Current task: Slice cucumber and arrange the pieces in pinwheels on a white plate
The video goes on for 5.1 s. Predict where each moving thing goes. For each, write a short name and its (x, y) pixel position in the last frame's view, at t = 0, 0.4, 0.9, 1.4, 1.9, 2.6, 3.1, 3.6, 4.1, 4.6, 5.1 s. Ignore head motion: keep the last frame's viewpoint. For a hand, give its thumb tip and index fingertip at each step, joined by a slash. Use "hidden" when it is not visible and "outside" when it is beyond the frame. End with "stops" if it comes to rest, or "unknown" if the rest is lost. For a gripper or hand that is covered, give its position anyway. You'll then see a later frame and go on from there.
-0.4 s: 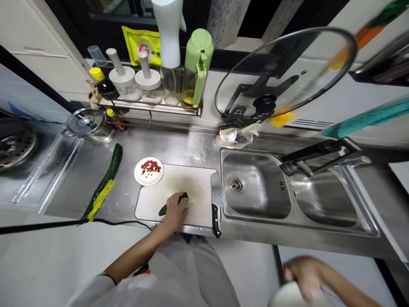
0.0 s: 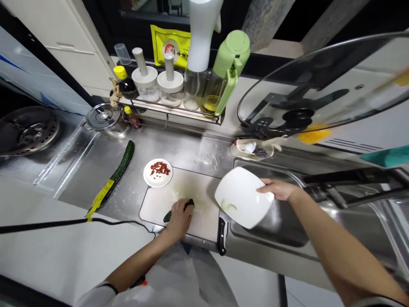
squarish white plate: (243, 197) (210, 159) (208, 161) stops
black-handled kitchen knife: (222, 224) (222, 224) (222, 224) (222, 224) (222, 224) (222, 224) (222, 224) (222, 224) (229, 209) (217, 212) (209, 203)
thin pale green cucumber scrap: (228, 206) (199, 153) (195, 156) (195, 157) hidden hidden hidden hidden hidden hidden hidden
left hand: (188, 215)/(195, 207) (188, 215)/(194, 206) (189, 215)/(194, 206) (189, 214)/(194, 206) (190, 214)/(194, 206) (190, 214)/(194, 207) (189, 214)/(194, 207) (187, 208)/(190, 200) (192, 212)/(196, 201) stops
right hand: (258, 192)/(250, 186) (218, 169)/(220, 162) (215, 168)/(217, 165) (214, 170)/(223, 168) (187, 157)/(193, 153) unknown

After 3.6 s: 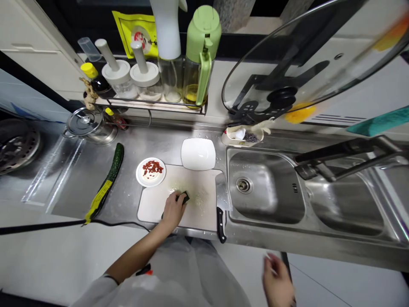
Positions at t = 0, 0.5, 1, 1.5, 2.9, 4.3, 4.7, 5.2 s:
black-handled kitchen knife: (221, 206) (223, 198) (213, 200) (204, 192) (207, 189) (204, 184) (203, 183) (202, 179)
left hand: (184, 203)/(186, 195) (189, 206)/(192, 195) (190, 203)/(192, 196) (190, 203)/(193, 196) stops
right hand: (266, 251)/(265, 251) (217, 215)/(218, 204) (215, 219)/(213, 212) (211, 216)/(203, 205) (220, 228)/(208, 215) (216, 219)/(205, 213) (214, 217)/(204, 211) (211, 211)/(202, 208)

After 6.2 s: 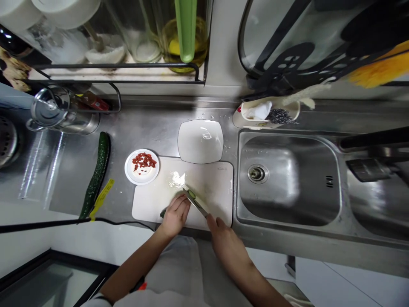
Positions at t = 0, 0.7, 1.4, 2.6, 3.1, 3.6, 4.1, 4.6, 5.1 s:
black-handled kitchen knife: (202, 210) (203, 212) (201, 209) (196, 199) (199, 197) (202, 210) (204, 213) (203, 211) (201, 209)
right hand: (219, 229)/(209, 219) (222, 233)/(211, 223) (218, 227)/(208, 220) (210, 215)/(203, 212) (214, 215)/(205, 206) (219, 229)/(209, 219) (221, 233)/(211, 223) (221, 229)/(209, 221) (216, 224)/(208, 219)

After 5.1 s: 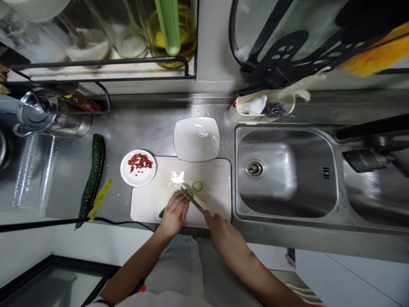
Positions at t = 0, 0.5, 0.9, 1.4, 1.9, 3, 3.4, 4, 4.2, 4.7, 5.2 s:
black-handled kitchen knife: (199, 207) (197, 203) (196, 200) (195, 198) (200, 207) (202, 211) (201, 210) (199, 208) (199, 207) (197, 203) (194, 200)
right hand: (215, 222)/(207, 218) (213, 219)/(204, 214) (211, 215)/(203, 210) (211, 213)/(201, 206) (217, 225)/(207, 216) (220, 228)/(209, 220) (219, 226)/(208, 217) (217, 222)/(207, 216) (215, 221)/(207, 217) (212, 218)/(205, 213) (210, 213)/(201, 208)

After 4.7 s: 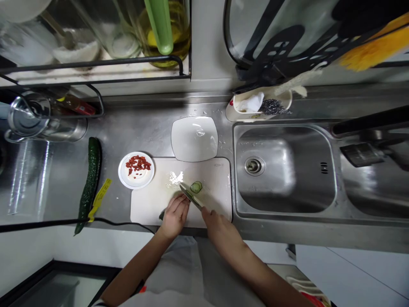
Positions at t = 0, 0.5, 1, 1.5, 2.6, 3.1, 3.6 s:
black-handled kitchen knife: (197, 204) (194, 200) (204, 198) (212, 199) (202, 209) (203, 214) (202, 214)
left hand: (187, 205)/(192, 199) (187, 205)/(192, 198) (186, 206)/(190, 198) (208, 206)/(209, 199) (185, 205)/(188, 199) stops
right hand: (213, 218)/(206, 213) (211, 213)/(201, 209) (216, 214)/(210, 207) (220, 215)/(214, 205) (214, 227)/(208, 217) (221, 235)/(209, 219) (222, 235)/(209, 221)

